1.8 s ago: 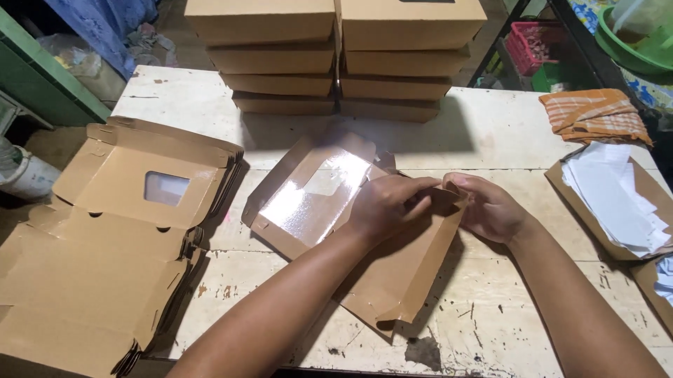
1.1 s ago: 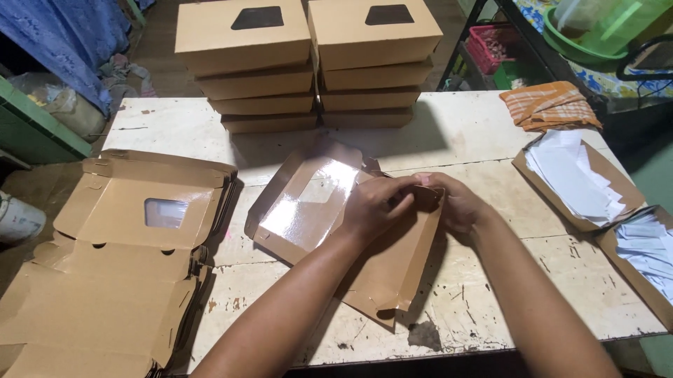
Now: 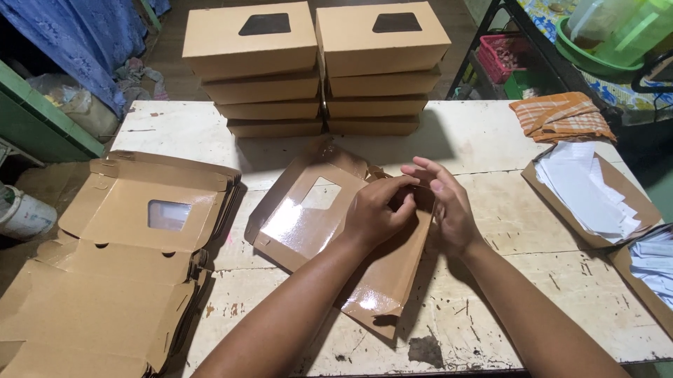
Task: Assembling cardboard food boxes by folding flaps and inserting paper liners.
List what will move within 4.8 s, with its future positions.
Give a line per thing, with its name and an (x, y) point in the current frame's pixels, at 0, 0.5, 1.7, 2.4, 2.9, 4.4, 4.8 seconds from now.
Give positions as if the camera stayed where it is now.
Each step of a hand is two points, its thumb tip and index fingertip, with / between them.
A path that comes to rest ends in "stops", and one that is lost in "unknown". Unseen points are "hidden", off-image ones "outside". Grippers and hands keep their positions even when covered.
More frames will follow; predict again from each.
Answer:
brown cardboard food box with window: (345, 233) (344, 233) (370, 219) (362, 204) (356, 199) stops
left hand: (408, 195)/(418, 182) (412, 196)/(420, 182) (406, 305)/(407, 280) (405, 233)/(410, 229) (392, 215)/(399, 214) (398, 222)/(403, 224) (397, 222)/(405, 212)
right hand: (434, 183)/(415, 158) (424, 198)/(405, 162) (442, 169)/(446, 170) (429, 225)/(438, 221) (455, 207)/(445, 211) (412, 222)/(406, 210) (413, 214)/(400, 204)

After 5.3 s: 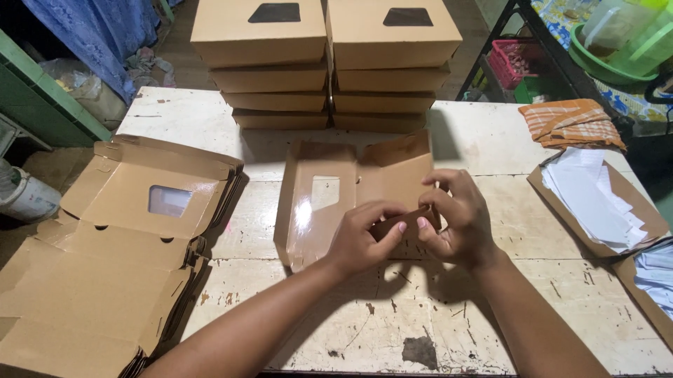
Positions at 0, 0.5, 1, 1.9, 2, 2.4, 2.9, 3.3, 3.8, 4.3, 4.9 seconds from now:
brown cardboard food box with window: (357, 195) (377, 173) (327, 177) (442, 200) (439, 203) (444, 202) (441, 202) (444, 202) (454, 198) (445, 192) (426, 173)
left hand: (404, 225)/(410, 211) (431, 323)/(411, 309) (358, 246)/(357, 252) (389, 209)/(385, 177) (390, 206)/(387, 177) (389, 205)/(386, 177) (383, 199)/(384, 177) (384, 200)/(385, 177) (384, 195)/(387, 174) (383, 194)/(383, 178) (381, 202)/(370, 176)
right hand: (421, 219)/(425, 210) (462, 224)/(463, 211) (420, 229)/(434, 229) (384, 217)/(382, 215) (384, 219)/(382, 216) (389, 217)/(388, 217) (412, 237)/(411, 236) (411, 242)/(411, 243) (412, 240)/(413, 242) (392, 219)/(394, 224) (391, 220)/(395, 226)

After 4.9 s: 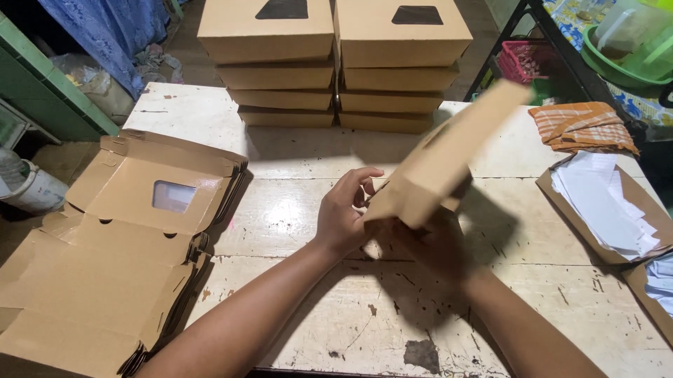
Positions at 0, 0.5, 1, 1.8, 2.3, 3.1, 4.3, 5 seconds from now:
brown cardboard food box with window: (436, 173) (441, 175) (390, 154) (388, 158) (345, 204) (345, 199) (346, 201) (343, 192)
left hand: (390, 202)/(379, 175) (402, 217)/(387, 172) (333, 158)/(359, 155) (329, 170)/(282, 121) (397, 223)/(403, 215) (409, 223)/(402, 217) (401, 230)/(397, 207) (408, 231)/(399, 199)
right hand: (399, 220)/(403, 227) (387, 218)/(391, 220) (489, 165)/(487, 151) (459, 169)/(444, 163) (425, 205)/(411, 183) (411, 212)/(409, 184) (413, 205)/(408, 185) (408, 208)/(405, 187)

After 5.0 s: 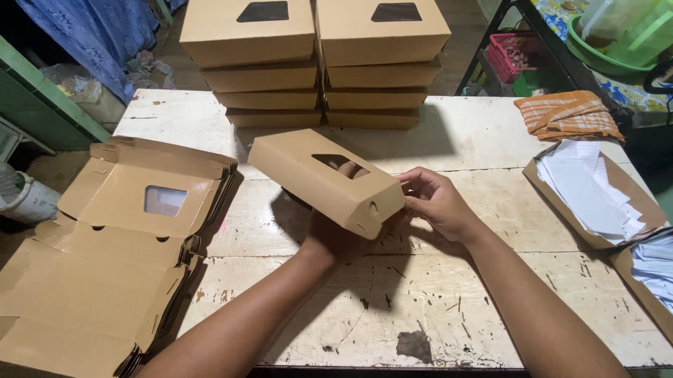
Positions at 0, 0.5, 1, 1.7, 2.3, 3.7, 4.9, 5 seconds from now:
brown cardboard food box with window: (330, 187) (328, 189) (351, 182) (344, 172) (342, 170) (342, 178) (427, 197) (428, 196)
left hand: (394, 222)/(385, 191) (408, 232)/(389, 201) (391, 230)/(374, 205) (384, 206)/(376, 211) (382, 203)/(376, 207) (388, 230)/(399, 209) (374, 200)/(372, 199) (371, 202)/(374, 199)
right hand: (395, 200)/(392, 180) (387, 230)/(399, 178) (410, 203)/(400, 201) (400, 207)/(402, 200) (391, 212)/(398, 202) (396, 202)/(411, 201) (390, 221)/(400, 219) (390, 216)/(400, 217)

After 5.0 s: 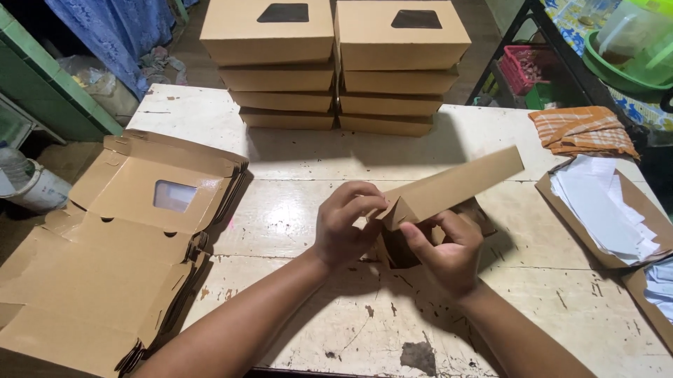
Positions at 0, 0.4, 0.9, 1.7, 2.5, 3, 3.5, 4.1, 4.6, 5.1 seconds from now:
brown cardboard food box with window: (442, 205) (441, 200) (441, 200) (443, 202) (449, 205) (449, 199) (402, 183) (409, 195) (406, 201) (395, 203)
left hand: (383, 208)/(386, 205) (383, 216)/(387, 208) (390, 213)/(387, 209) (391, 212)/(385, 208) (399, 216)/(399, 211) (401, 219)/(403, 181) (362, 168)/(361, 150) (378, 191)/(370, 181) (366, 196)/(364, 186) (371, 192)/(364, 190)
right hand: (402, 224)/(411, 225) (408, 217)/(414, 220) (406, 214)/(409, 219) (404, 218)/(408, 224) (398, 225)/(404, 220) (413, 209)/(423, 214) (452, 179)/(459, 159) (418, 196)/(422, 181) (482, 171)/(479, 142) (611, 189)/(629, 191)

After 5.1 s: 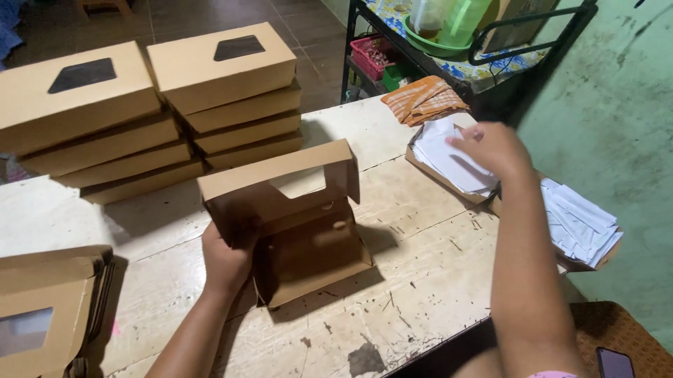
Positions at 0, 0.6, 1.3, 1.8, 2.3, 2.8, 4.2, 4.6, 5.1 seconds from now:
brown cardboard food box with window: (289, 223) (279, 222) (283, 221) (287, 221) (297, 208) (289, 204) (273, 210) stops
white paper liner sheet: (454, 155) (459, 160) (463, 152) (468, 141) (290, 235) (287, 242) (291, 242) (291, 243) (307, 245)
small white paper strip: hidden hidden hidden hidden hidden hidden (569, 219) (557, 191) (338, 188)
left hand: (261, 223)/(254, 224) (252, 222)/(245, 215) (254, 221)/(250, 214) (259, 223)/(251, 217) (256, 221)/(248, 215) (247, 231)/(243, 224) (247, 210)/(236, 215) (237, 202)/(225, 198) (257, 222)/(249, 212)
right hand: (450, 142)/(463, 139) (458, 148)/(461, 154) (464, 147)/(474, 137) (473, 133)/(479, 121) (287, 269)/(273, 259) (263, 332)/(290, 290) (580, 221)/(570, 238) (565, 202)/(561, 198) (364, 186)/(358, 181)

